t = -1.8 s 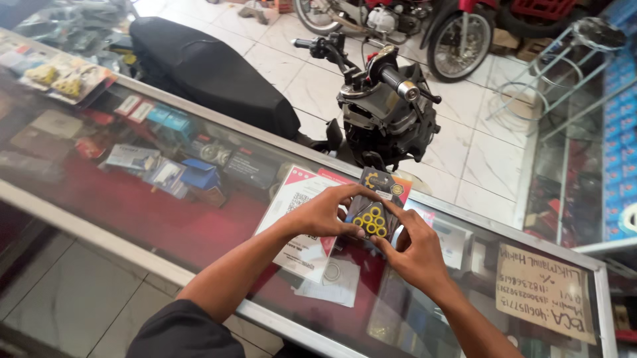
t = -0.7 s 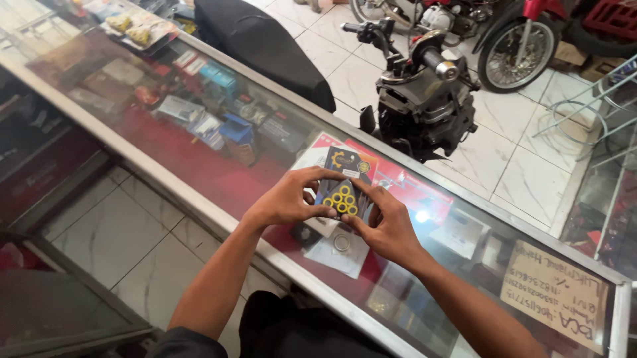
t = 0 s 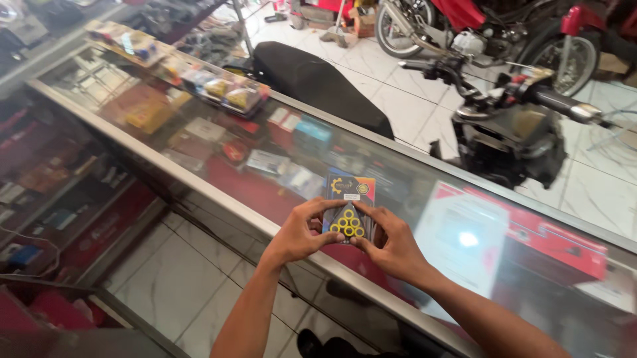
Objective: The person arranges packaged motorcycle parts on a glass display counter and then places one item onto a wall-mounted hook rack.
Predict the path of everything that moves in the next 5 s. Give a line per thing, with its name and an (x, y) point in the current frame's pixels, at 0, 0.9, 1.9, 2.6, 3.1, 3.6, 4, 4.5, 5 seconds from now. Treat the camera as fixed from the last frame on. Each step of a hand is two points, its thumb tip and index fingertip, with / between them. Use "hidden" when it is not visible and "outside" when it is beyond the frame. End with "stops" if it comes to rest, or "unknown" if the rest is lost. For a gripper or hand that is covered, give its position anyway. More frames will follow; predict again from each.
blister pack of yellow roller weights: (349, 211) (220, 187) (214, 124) (211, 104) (216, 103) (232, 103) (247, 95) (254, 89) (255, 87)
left hand: (342, 241)/(347, 203) (236, 215)/(231, 181) (221, 159)/(225, 134) (219, 135)/(226, 114) (223, 133)/(233, 116) (219, 136)/(229, 117) (241, 131)/(249, 112) (250, 128)/(256, 106) (252, 130)/(256, 104)
right hand: (352, 243)/(353, 201) (243, 216)/(236, 179) (232, 159)/(234, 129) (232, 141)/(242, 118) (231, 139)/(242, 119) (248, 135)/(259, 113) (259, 121)/(269, 100) (268, 114)/(273, 93) (269, 113)/(274, 91)

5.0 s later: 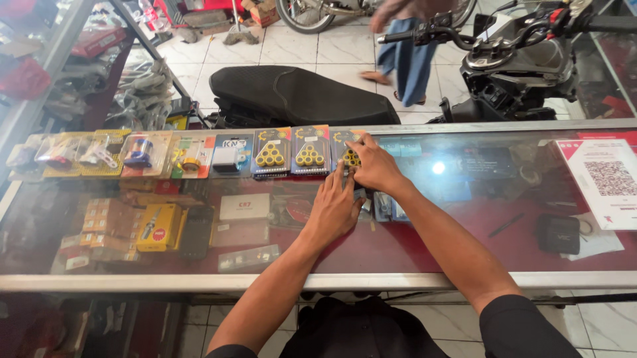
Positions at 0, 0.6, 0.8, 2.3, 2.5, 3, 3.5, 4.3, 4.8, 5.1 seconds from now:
left hand: (363, 201)/(350, 168) (365, 202)/(359, 169) (375, 220)/(373, 186) outside outside outside outside outside unknown
right hand: (357, 170)/(348, 142) (374, 189)/(374, 159) (391, 219)/(389, 189) outside outside outside outside unknown

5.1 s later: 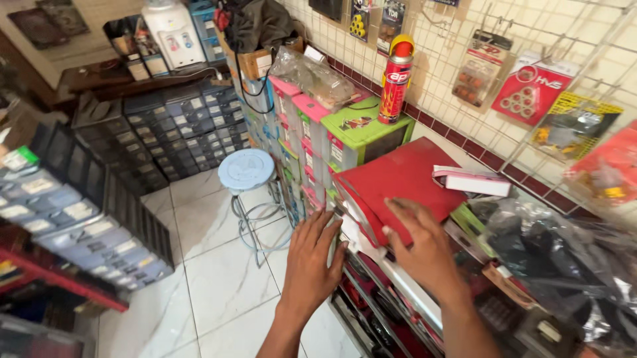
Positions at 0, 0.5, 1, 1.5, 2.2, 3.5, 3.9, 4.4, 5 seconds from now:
blister pack of yellow roller weights: hidden outside outside outside outside outside (402, 10) (318, 115) (223, 152)
left hand: (343, 246)/(339, 221) (367, 144)/(370, 116) (460, 8)/outside unknown
right hand: (387, 230)/(388, 198) (426, 111)/(436, 80) (481, 14)/outside outside outside outside (430, 55)/(443, 27) (336, 139)/(349, 120) (256, 168)/(260, 145)

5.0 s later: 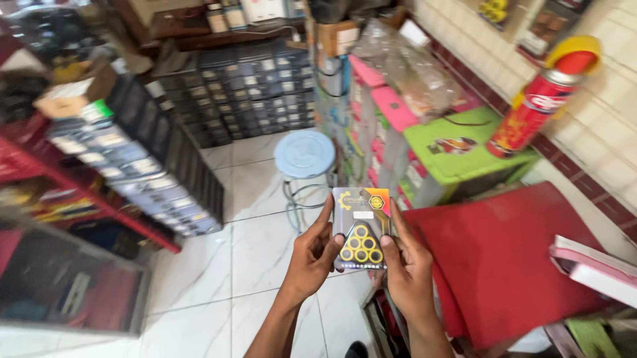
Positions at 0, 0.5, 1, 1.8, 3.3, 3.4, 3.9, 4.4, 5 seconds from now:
blister pack of yellow roller weights: (360, 229) (214, 323) outside outside hidden hidden hidden hidden hidden
left hand: (342, 237)/(328, 196) (200, 338)/(175, 292) outside outside unknown
right hand: (383, 238)/(392, 203) (242, 322)/(245, 274) outside outside unknown

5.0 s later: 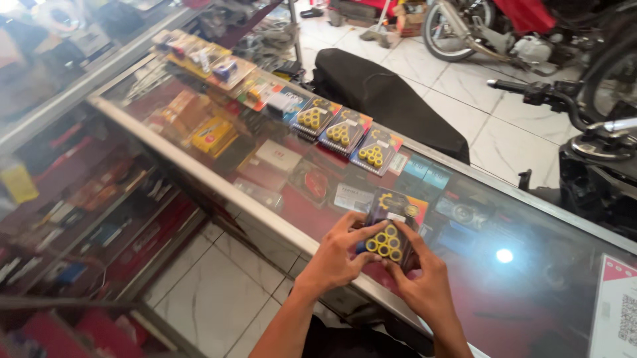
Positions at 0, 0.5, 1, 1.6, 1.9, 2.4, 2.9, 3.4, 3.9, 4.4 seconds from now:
blister pack of yellow roller weights: (391, 229) (390, 192) (391, 159) (383, 152) (382, 151) (381, 150) (380, 153) (374, 150) (374, 150) hidden
left hand: (375, 260)/(386, 222) (354, 201)/(365, 177) (346, 142)/(351, 125) (349, 155)/(355, 141) (349, 156)/(356, 143) (349, 157)/(356, 143) (348, 162)/(356, 148) (379, 203)/(392, 182) outside outside
right hand: (383, 263)/(396, 221) (373, 216)/(391, 178) (375, 176)/(392, 146) (371, 168)/(384, 142) (369, 167)/(383, 140) (368, 166)/(384, 142) (367, 168)/(386, 148) (382, 216)/(403, 192) outside outside

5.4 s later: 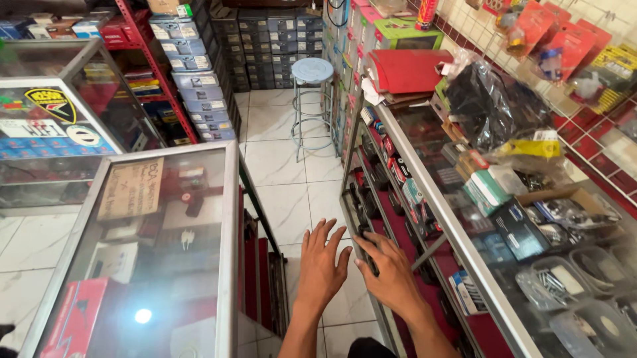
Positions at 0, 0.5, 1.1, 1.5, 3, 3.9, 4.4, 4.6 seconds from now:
left hand: (347, 249)/(342, 228) (363, 197)/(361, 180) (380, 147)/(378, 132) (380, 125)/(379, 111) (353, 31)/(355, 20) (373, 3)/outside outside outside
right hand: (358, 262)/(356, 236) (378, 197)/(379, 179) (391, 137)/(391, 123) (389, 119)/(390, 106) (363, 26)/(367, 15) (387, 3)/outside outside outside

